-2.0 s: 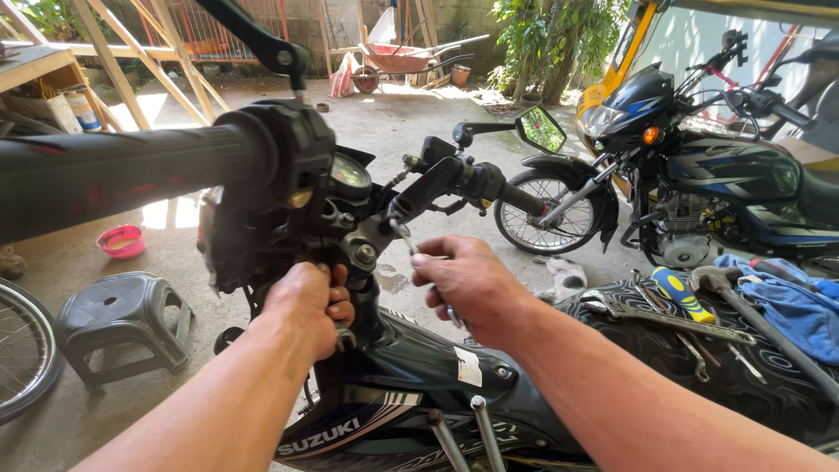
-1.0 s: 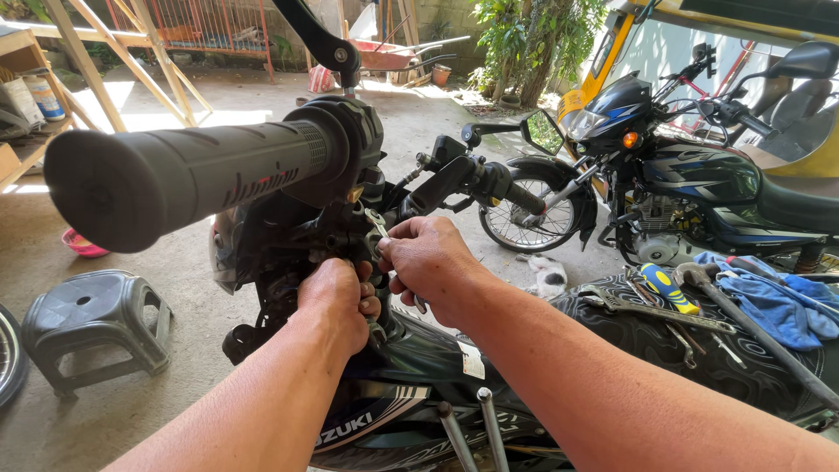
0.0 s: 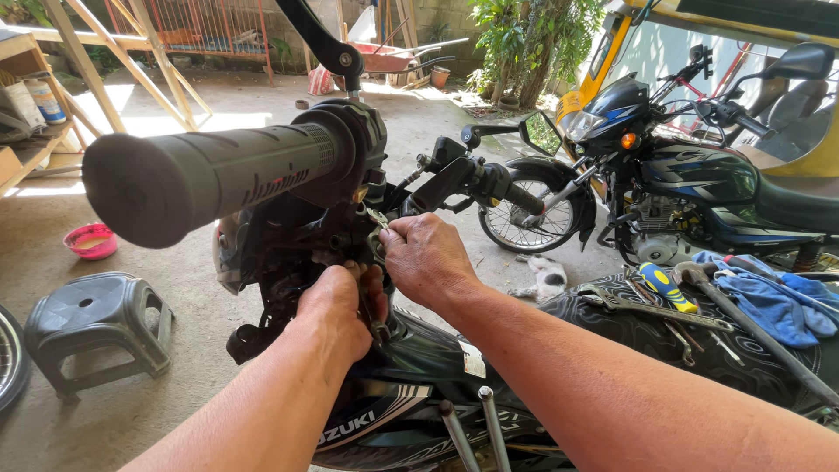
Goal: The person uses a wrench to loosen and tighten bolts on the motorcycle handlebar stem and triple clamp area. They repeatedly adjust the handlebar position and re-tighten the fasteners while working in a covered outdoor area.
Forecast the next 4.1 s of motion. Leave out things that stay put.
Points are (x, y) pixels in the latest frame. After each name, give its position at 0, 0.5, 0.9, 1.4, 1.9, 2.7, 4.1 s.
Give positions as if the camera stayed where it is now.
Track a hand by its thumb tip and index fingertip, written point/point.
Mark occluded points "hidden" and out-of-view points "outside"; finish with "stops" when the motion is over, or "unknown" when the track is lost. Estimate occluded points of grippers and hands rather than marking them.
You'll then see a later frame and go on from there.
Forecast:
small silver combination wrench: (388, 236) (387, 235) (373, 233) (371, 226) (382, 225) (379, 227) (373, 228)
left hand: (355, 268)/(366, 265) (360, 281)/(373, 275) (352, 282)/(362, 280) (367, 285)/(386, 284) (373, 288)/(394, 290) (371, 284)/(397, 294) (362, 285)/(374, 300)
right hand: (382, 233)/(385, 257) (380, 233)/(384, 252) (370, 232)/(376, 249) (368, 232)/(380, 241) (372, 232)/(392, 238) (371, 237)/(387, 242) (369, 239)/(383, 238)

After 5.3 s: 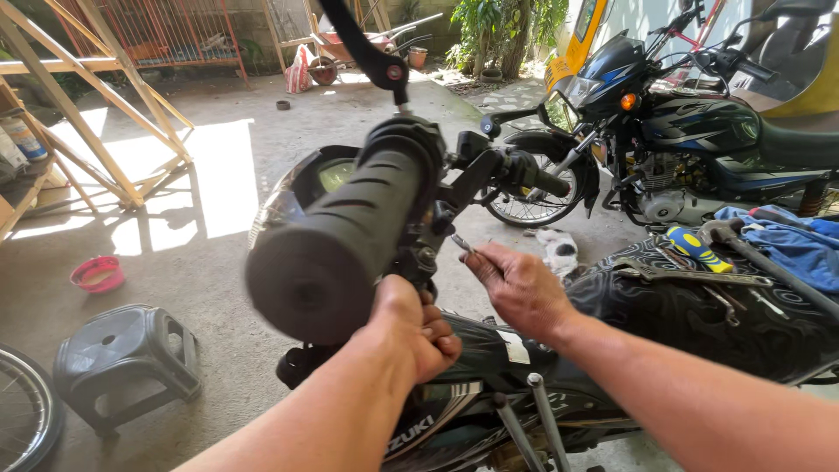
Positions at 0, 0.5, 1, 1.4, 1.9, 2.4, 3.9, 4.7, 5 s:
small silver combination wrench: (472, 253) (665, 294) (743, 257) (734, 267) hidden hidden (802, 276) stops
large adjustable wrench: (688, 277) (688, 277) (688, 277) (688, 277) (683, 265) (680, 269) (536, 298) stops
right hand: (468, 263)/(470, 262) (659, 300)/(652, 286) (753, 265)/(741, 250) (745, 267)/(728, 260) (676, 261)/(658, 247) (664, 276)/(647, 260) (463, 229)/(451, 249) (462, 229)/(447, 249) (459, 226)/(444, 252)

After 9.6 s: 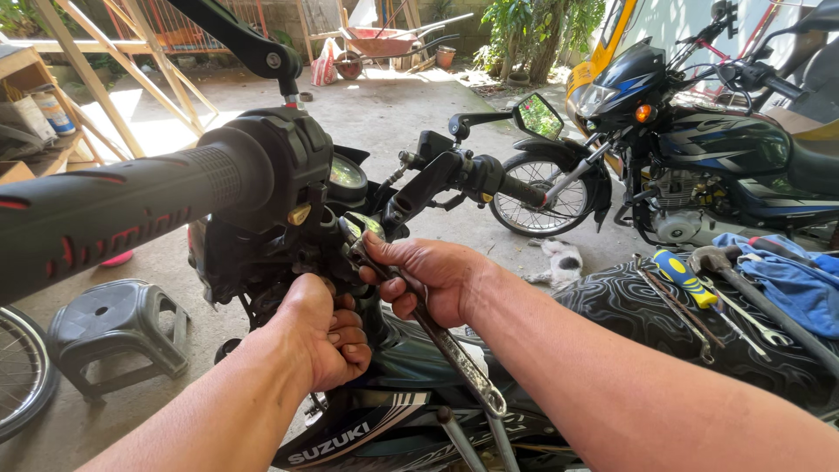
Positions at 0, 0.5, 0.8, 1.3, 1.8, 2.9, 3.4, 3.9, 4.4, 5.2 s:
large adjustable wrench: (425, 316) (428, 313) (425, 315) (414, 322) (427, 314) (420, 319) (394, 296) (384, 287) (406, 295) hidden
right hand: (369, 234)/(370, 263) (369, 232)/(370, 263) (370, 230)/(372, 263) (377, 233)/(373, 266) (372, 233)/(372, 262) (371, 236)/(373, 292) (372, 240)/(392, 286) (368, 277)/(378, 273) (377, 285)/(415, 326) (423, 323)/(415, 315)

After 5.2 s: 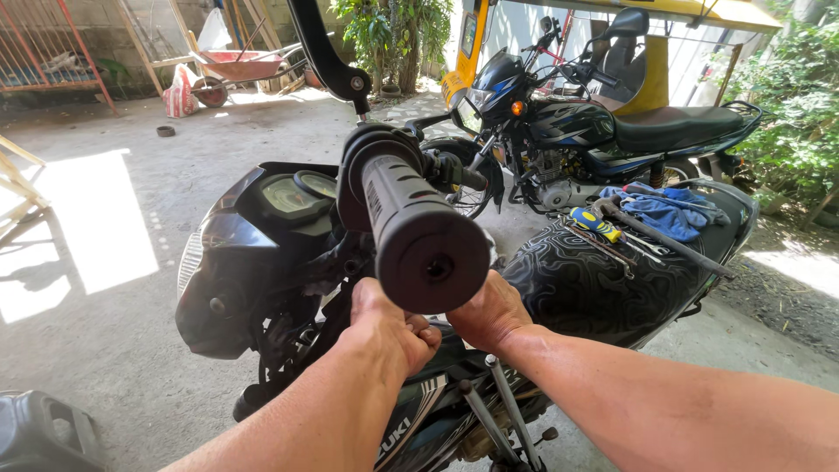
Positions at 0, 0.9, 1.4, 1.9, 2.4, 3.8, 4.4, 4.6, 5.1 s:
left hand: (391, 288)/(394, 294) (390, 307)/(385, 309) (386, 305)/(384, 312) (389, 297)/(390, 304) (392, 289)/(395, 300) (390, 291)/(416, 296) (389, 306)/(401, 310) (386, 311)/(398, 313) (404, 292)/(399, 307)
right hand: (457, 298)/(445, 295) (443, 310)/(446, 291) (426, 280)/(446, 289) (429, 272)/(447, 285) (433, 266)/(459, 289) (432, 266)/(459, 290) (429, 276)/(444, 290) (429, 278)/(441, 286) (430, 283)/(445, 301)

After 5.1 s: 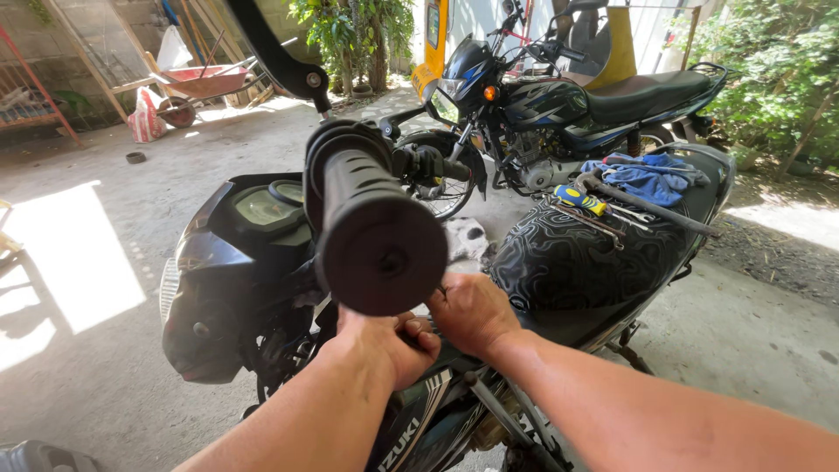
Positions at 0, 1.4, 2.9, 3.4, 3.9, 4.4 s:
large adjustable wrench: hidden (472, 292) (490, 315) (492, 332) (489, 356) (446, 375)
short steel combination wrench: hidden (391, 335) (375, 322) (377, 349) (409, 356) (415, 342)
left hand: (395, 290)/(390, 306) (362, 303)/(383, 305) (382, 314)/(388, 304) (378, 333)/(387, 327) (400, 330)/(429, 345) (418, 334)/(430, 362)
right hand: (420, 278)/(438, 294) (441, 286)/(467, 322) (471, 296)/(490, 339) (473, 299)/(485, 346) (470, 329)/(474, 369) (445, 389)/(435, 391)

